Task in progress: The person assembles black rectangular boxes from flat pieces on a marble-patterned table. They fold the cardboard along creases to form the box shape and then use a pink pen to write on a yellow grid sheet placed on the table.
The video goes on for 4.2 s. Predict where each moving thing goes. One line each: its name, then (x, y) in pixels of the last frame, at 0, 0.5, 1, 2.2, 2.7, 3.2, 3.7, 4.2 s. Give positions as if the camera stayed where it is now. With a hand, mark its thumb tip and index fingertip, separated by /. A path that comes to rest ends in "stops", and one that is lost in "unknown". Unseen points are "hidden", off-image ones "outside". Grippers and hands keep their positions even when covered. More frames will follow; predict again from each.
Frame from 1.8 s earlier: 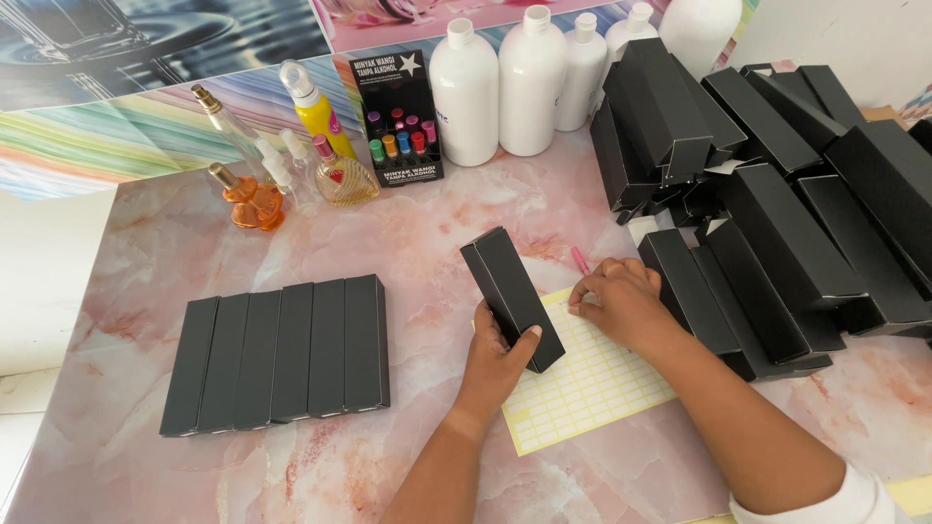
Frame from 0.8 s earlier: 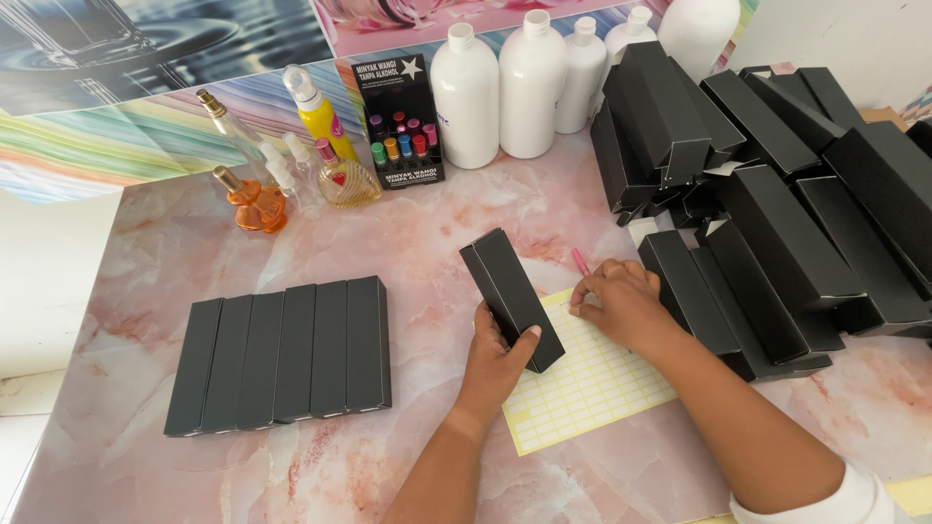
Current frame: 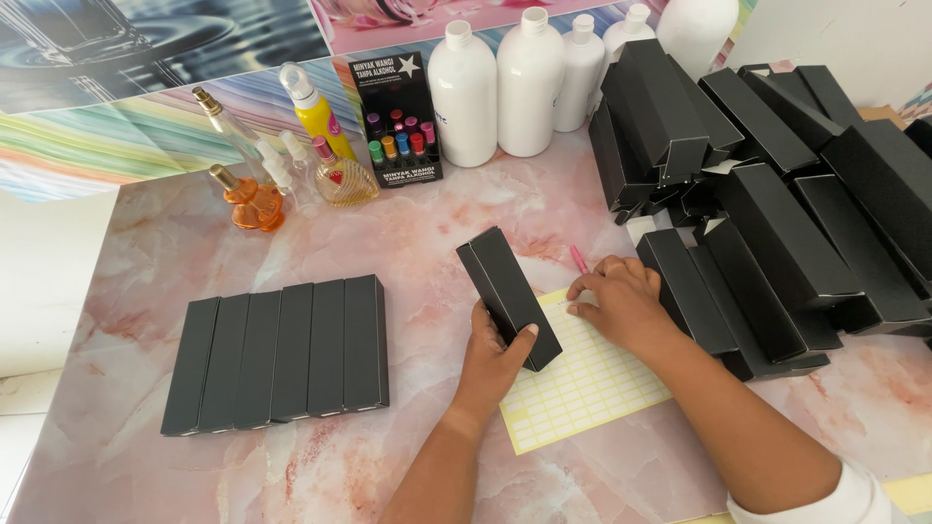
black rectangular box: (510, 298) (509, 298) (506, 296) (505, 296) (510, 298) (507, 297) (504, 296) (585, 320)
left hand: (535, 328)/(501, 294) (537, 329)/(500, 295) (530, 322)/(496, 294) (520, 310)/(469, 285) (528, 315)/(475, 285) (524, 313)/(471, 287) (521, 314)/(468, 288) (579, 377)/(557, 302)
right hand: (573, 310)/(574, 299) (579, 303)/(584, 305) (577, 301)/(579, 310) (559, 376)/(558, 372) (556, 368)/(560, 365) (554, 364)/(560, 362) (560, 355)/(588, 354) (587, 325)/(642, 230)

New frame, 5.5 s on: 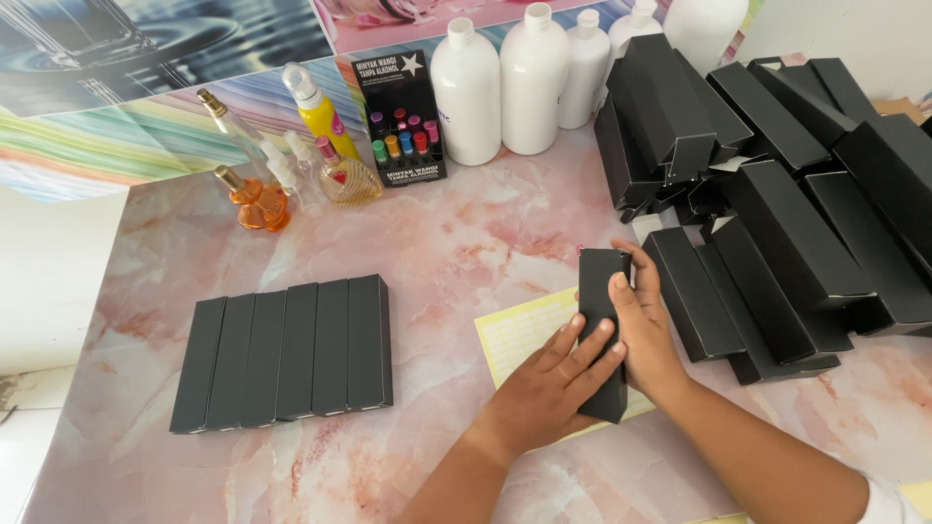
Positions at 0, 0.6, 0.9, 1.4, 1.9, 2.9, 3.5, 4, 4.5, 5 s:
black rectangular box: (601, 333) (608, 352) (608, 357) (615, 336) (601, 338) (522, 332) (410, 310) (397, 323) (393, 330) (384, 333)
left hand: (615, 405)/(621, 351) (613, 421)/(618, 351) (623, 439)/(621, 355) (596, 386)/(609, 341) (603, 408)/(610, 342) (558, 419)/(567, 382) (444, 386)/(431, 343) (433, 394)/(417, 356) (419, 392)/(408, 358) (409, 391)/(398, 358)
right hand: (617, 274)/(611, 245) (600, 284)/(606, 283) (603, 275)/(588, 273) (631, 245)/(606, 258) (618, 255)/(603, 261) (522, 276)/(501, 268) (413, 257)/(395, 257) (399, 277)/(380, 276) (394, 288)/(381, 274) (388, 300)/(375, 282)

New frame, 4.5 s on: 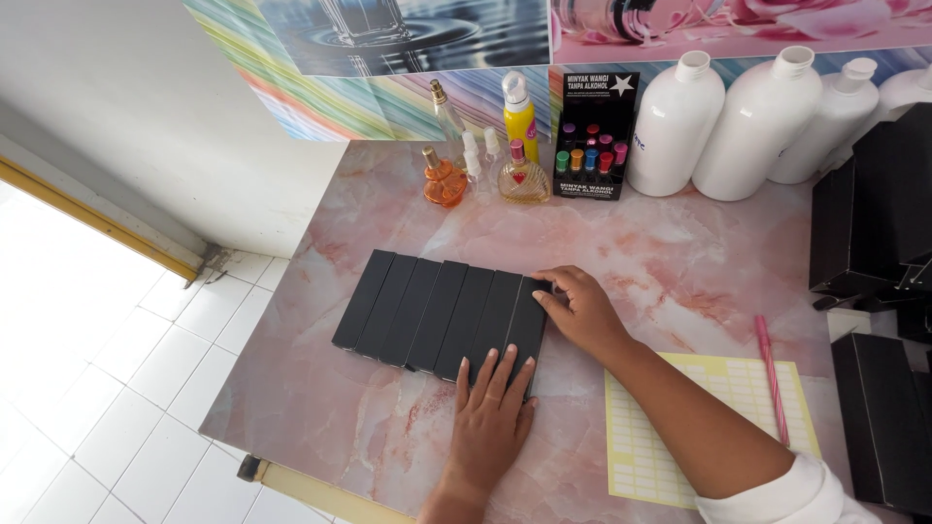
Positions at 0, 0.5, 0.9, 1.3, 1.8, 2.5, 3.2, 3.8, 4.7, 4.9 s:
left hand: (532, 396)/(533, 362) (524, 391)/(523, 359) (517, 389)/(520, 356) (519, 389)/(519, 356) (516, 389)/(519, 356) (547, 398)/(522, 355) (672, 400)/(678, 371) (661, 391)/(673, 364) outside outside
right hand: (538, 294)/(529, 276) (529, 303)/(522, 282) (527, 303)/(521, 281) (529, 301)/(522, 280) (528, 304)/(523, 278) (527, 295)/(533, 254) (690, 405)/(678, 368) (685, 405)/(680, 361) outside outside

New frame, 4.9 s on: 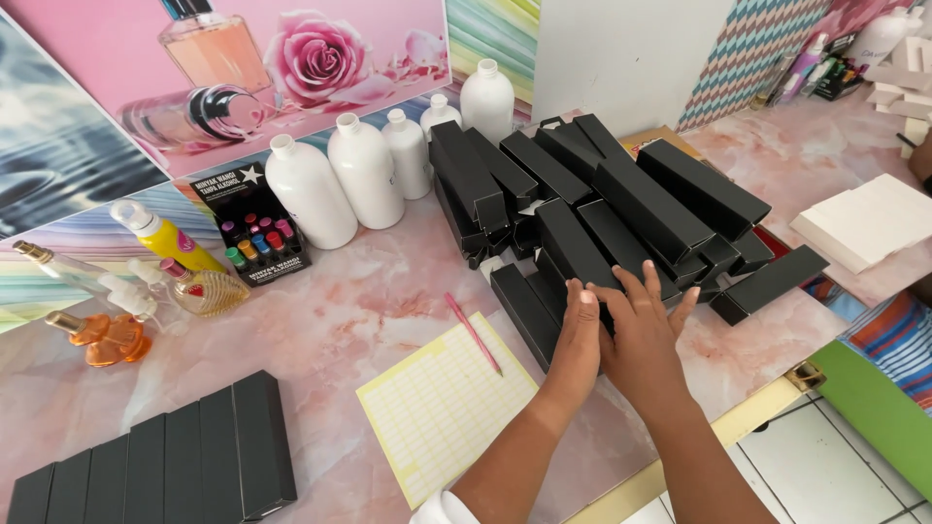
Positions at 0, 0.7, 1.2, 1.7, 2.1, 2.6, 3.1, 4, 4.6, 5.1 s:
black rectangular box: (581, 262) (435, 322) (407, 348) (412, 369) (412, 372) (418, 370) (450, 371) (445, 370) (422, 380) (444, 377)
left hand: (587, 291)/(574, 279) (410, 360)/(354, 337) (320, 392)/(319, 355) (426, 406)/(383, 359) (404, 396)/(388, 357) (413, 395)/(392, 359) (441, 419)/(417, 363) (466, 415)/(442, 389) (459, 412)/(426, 383) (479, 414)/(437, 393)
right hand: (594, 317)/(590, 291) (492, 357)/(511, 334) (442, 328)/(433, 314) (440, 344)/(429, 357) (462, 401)/(447, 327) (457, 372)/(450, 338) (467, 334)/(446, 310) (455, 369)/(459, 338) (444, 390)/(436, 385) (463, 370)/(456, 352)

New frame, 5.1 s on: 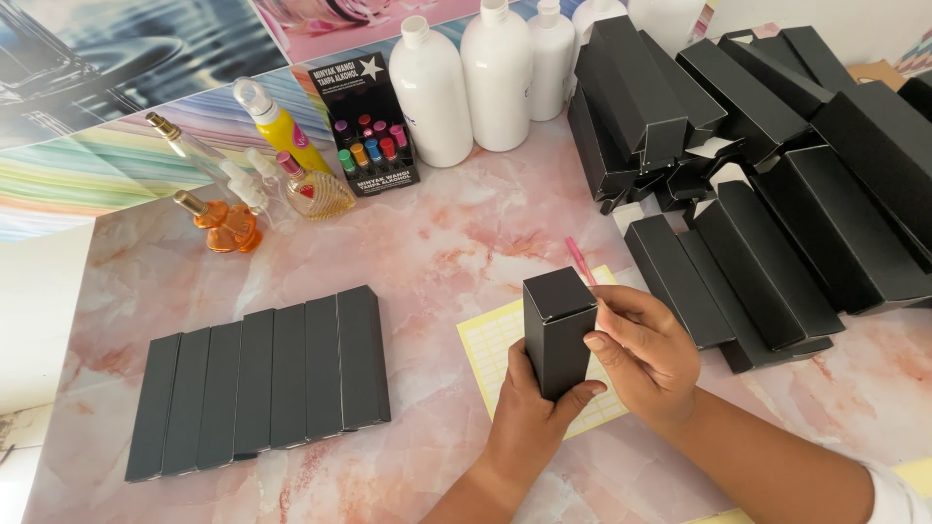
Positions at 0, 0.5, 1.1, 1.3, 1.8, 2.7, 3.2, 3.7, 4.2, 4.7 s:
black rectangular box: (559, 333) (540, 332) (517, 324) (513, 321) (527, 354) (495, 351) (493, 323) (482, 326) stops
left hand: (599, 385)/(548, 349) (590, 382)/(548, 349) (565, 372)/(530, 351) (565, 366)/(535, 344) (531, 385)/(456, 317) (475, 356)/(416, 313) (505, 343)/(392, 315) (524, 347)/(482, 310) (536, 348)/(502, 314) (529, 342)/(495, 316)
right hand: (597, 334)/(602, 314) (578, 341)/(574, 331) (568, 367)/(558, 363) (568, 362)/(556, 367) (557, 381)/(547, 326) (561, 373)/(556, 383) (542, 370)/(528, 298) (561, 371)/(539, 319) (558, 359)/(536, 324) (565, 357)/(536, 320)

